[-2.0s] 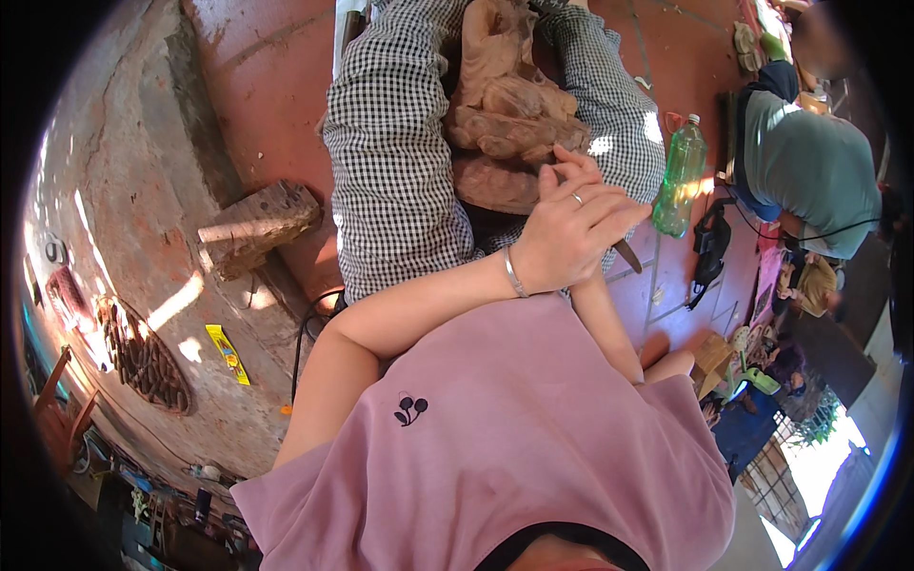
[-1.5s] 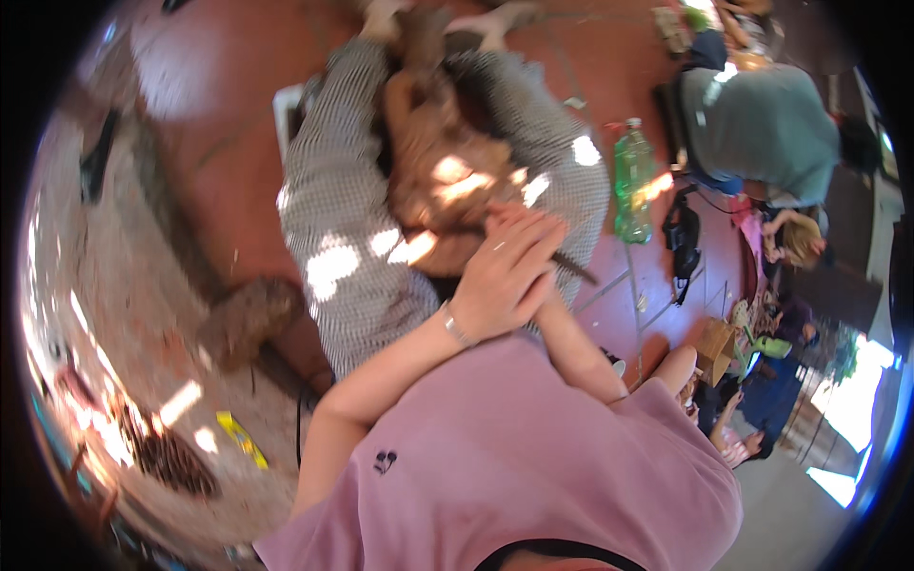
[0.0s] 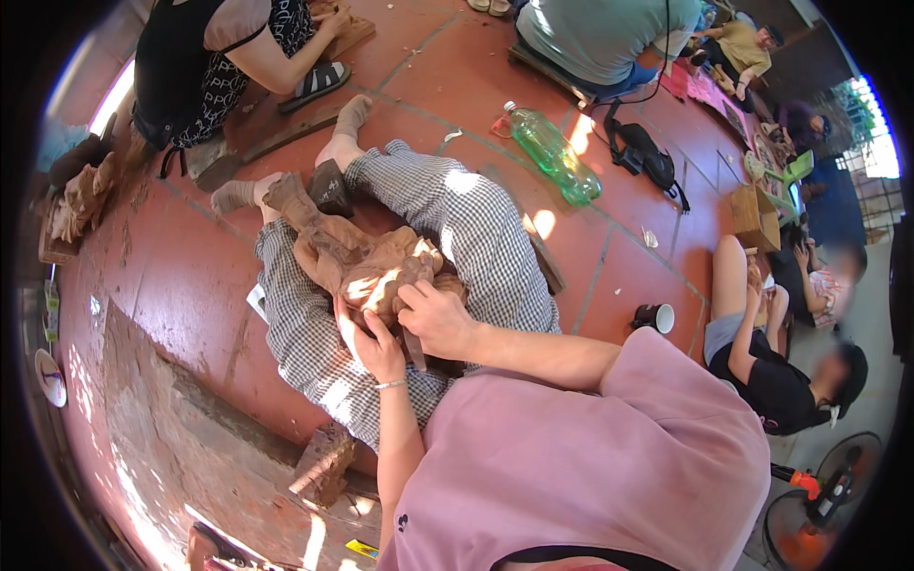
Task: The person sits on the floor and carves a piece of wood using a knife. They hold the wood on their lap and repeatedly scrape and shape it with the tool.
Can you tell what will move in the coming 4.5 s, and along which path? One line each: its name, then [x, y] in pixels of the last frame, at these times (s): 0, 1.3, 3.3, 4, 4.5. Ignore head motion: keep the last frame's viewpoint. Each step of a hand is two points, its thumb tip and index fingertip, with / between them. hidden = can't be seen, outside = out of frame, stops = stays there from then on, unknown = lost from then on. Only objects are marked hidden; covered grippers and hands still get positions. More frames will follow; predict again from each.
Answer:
dark metal carving knife: [413, 344] [493, 282] [392, 347] [434, 283] [488, 286]
left hand: [368, 309]/[338, 296] [377, 303]/[345, 292] [370, 306]/[339, 295] [409, 314]/[366, 286] [411, 294]/[386, 267]
right hand: [416, 324]/[408, 314] [435, 290]/[440, 285] [399, 327]/[397, 316] [408, 290]/[413, 288] [439, 282]/[445, 278]

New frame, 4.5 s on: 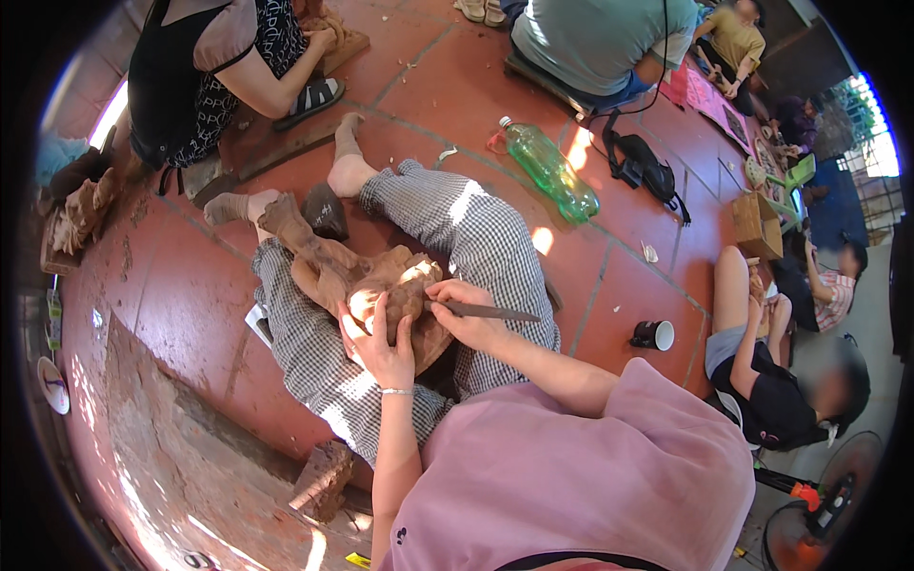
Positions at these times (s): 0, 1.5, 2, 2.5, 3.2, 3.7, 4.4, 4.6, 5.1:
dark metal carving knife: [483, 311] [459, 340] hidden hidden [416, 307] [400, 372] [398, 316] [392, 322] [378, 335]
carved wooden statue: [366, 283] [374, 293] [376, 299] [371, 292] [360, 280] [368, 286] stops
long tapered wooden stick: [532, 256] [532, 256] [532, 256] [532, 256] [532, 256] [532, 256] [583, 273] [596, 278] [619, 286]
left hand: [407, 318]/[381, 293] [377, 324]/[347, 306] [380, 321]/[350, 304] [382, 321]/[356, 307] [371, 328]/[346, 309] [391, 367]/[392, 352] [405, 322]/[413, 321] [390, 332]/[402, 332] [382, 336]/[387, 334]
right hand: [434, 308]/[439, 304] [426, 326]/[431, 320] [426, 318]/[429, 310] [427, 311]/[431, 307] [418, 315]/[420, 308] [415, 399]/[422, 390] [540, 302]/[540, 293] [525, 298]/[532, 300] [597, 298]/[605, 312]

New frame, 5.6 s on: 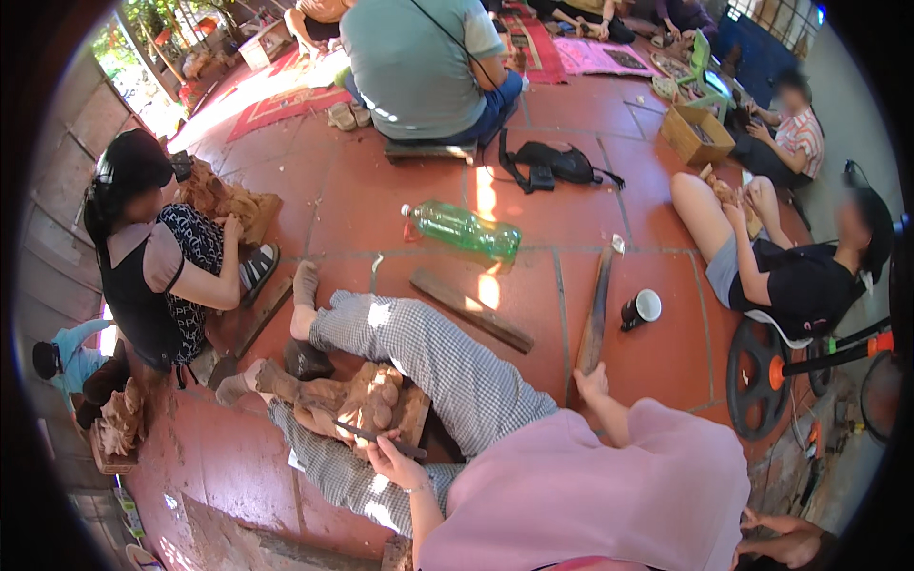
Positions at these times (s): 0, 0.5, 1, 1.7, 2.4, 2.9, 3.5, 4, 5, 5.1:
dark metal carving knife: [377, 438] [375, 439] [374, 435] [394, 439] [398, 436] [401, 434] [401, 430] [399, 427] [424, 382] [422, 382]
carved wooden statue: [354, 401] [354, 401] [354, 401] [354, 410] [349, 411] [345, 409] [343, 412] [343, 412] [356, 420] [354, 420]
long tapered wooden stick: [593, 321] [608, 191] [604, 93] stops
left hand: [377, 438]/[385, 436] [376, 437]/[382, 437] [381, 438]/[389, 438] [395, 439]/[402, 437] [399, 438]/[405, 435] [402, 436]/[407, 435] [405, 434]/[410, 433] [403, 430]/[395, 427] [416, 428]/[376, 430] [416, 429]/[376, 431]
right hand: [574, 371]/[598, 367] [584, 251]/[601, 243] [508, 285]/[508, 288] [389, 386]/[401, 384] [385, 397]/[401, 398] [388, 421]/[398, 419] [390, 419]/[400, 417] [418, 433]/[403, 425] [395, 407]/[398, 400] [396, 411]/[399, 401]

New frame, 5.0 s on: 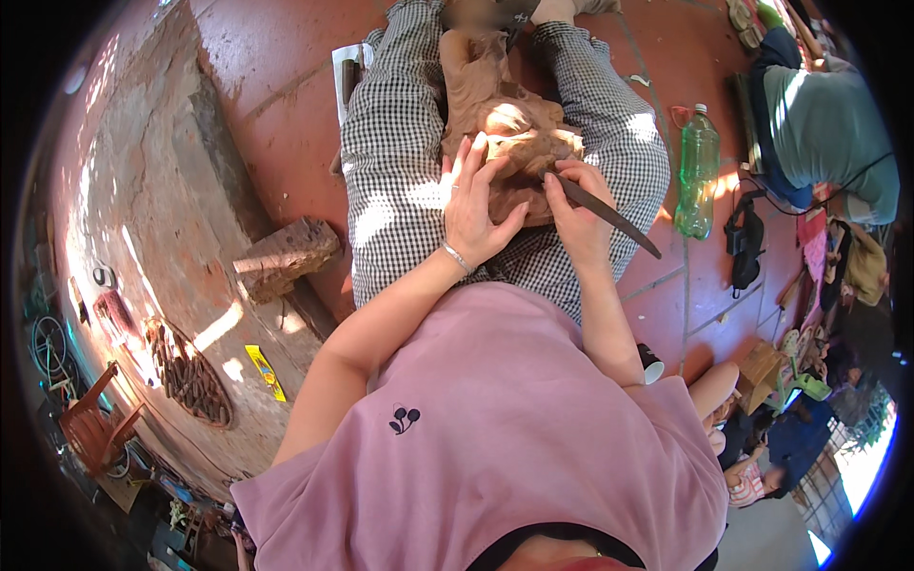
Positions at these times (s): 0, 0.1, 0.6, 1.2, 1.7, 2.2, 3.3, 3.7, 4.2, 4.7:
dark metal carving knife: [604, 211] [604, 209] [598, 212] [585, 208] [620, 189] [565, 211] [591, 235] [565, 231] [601, 205] [589, 202]
left hand: [520, 206]/[501, 158] [519, 205]/[500, 158] [524, 205]/[503, 157] [519, 202]/[507, 158] [515, 201]/[507, 158] [570, 262]/[592, 242] [597, 266]/[613, 251] [528, 239]/[529, 235] [536, 239]/[534, 230] [534, 235]/[534, 228]
right hand: [549, 177]/[561, 178] [545, 180]/[561, 180] [550, 178]/[557, 175] [539, 172]/[547, 166] [583, 170]/[576, 162] [539, 190]/[552, 179] [545, 196]/[553, 186] [533, 189]/[542, 183] [543, 182]/[555, 177] [548, 177]/[554, 176]

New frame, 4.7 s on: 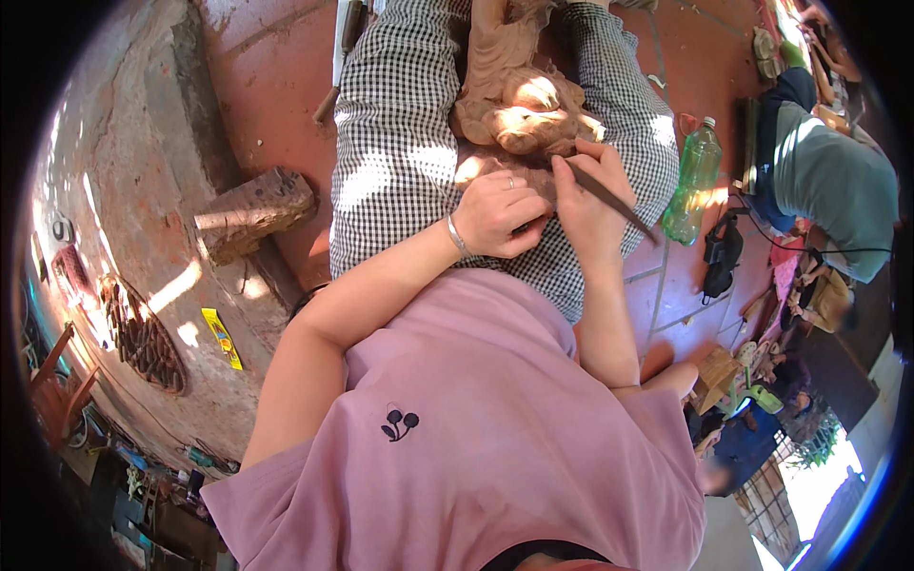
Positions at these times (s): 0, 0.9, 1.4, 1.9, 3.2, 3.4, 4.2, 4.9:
dark metal carving knife: [604, 196] [636, 188] [645, 187] [640, 200] [603, 181] [595, 177] [522, 217] [518, 222]
left hand: [538, 219]/[540, 212] [536, 214]/[542, 211] [535, 213]/[542, 210] [536, 211]/[545, 207] [524, 192]/[551, 145] [525, 191]/[551, 146] [554, 279]/[537, 265] [558, 290]/[533, 272]
right hand: [566, 162]/[572, 161] [578, 144]/[579, 145] [585, 150]/[583, 148] [594, 158]/[586, 154] [560, 152]/[556, 151] [556, 150]/[551, 150] [516, 195]/[525, 163] [509, 200]/[511, 167]

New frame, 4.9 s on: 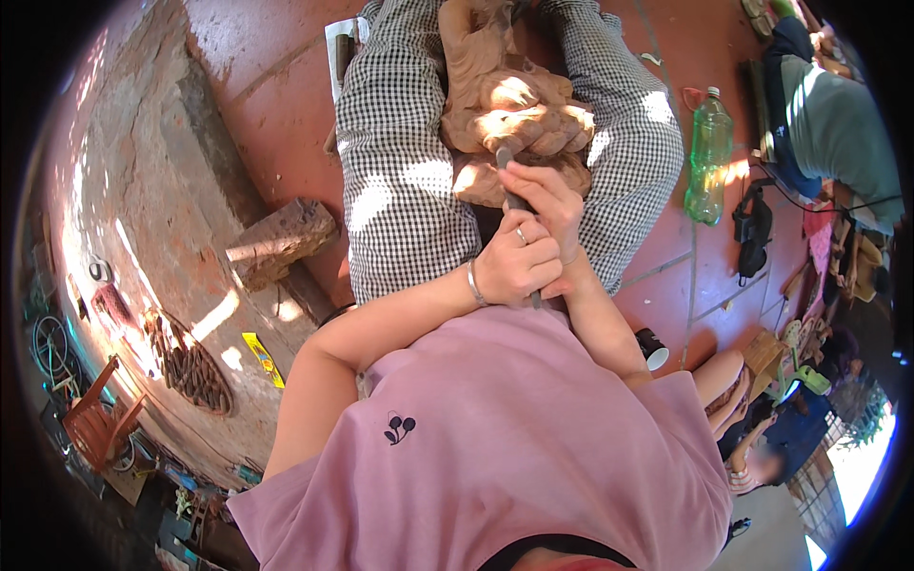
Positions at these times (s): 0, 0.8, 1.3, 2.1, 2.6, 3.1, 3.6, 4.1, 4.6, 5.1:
left hand: [569, 286]/[541, 270] [573, 280]/[548, 268] [579, 293]/[554, 270] [586, 279]/[563, 262] [572, 271]/[553, 260] [570, 270]/[548, 260] [568, 262]/[548, 255] [566, 268]/[550, 260] [565, 272]/[552, 263] [579, 275]/[567, 266]

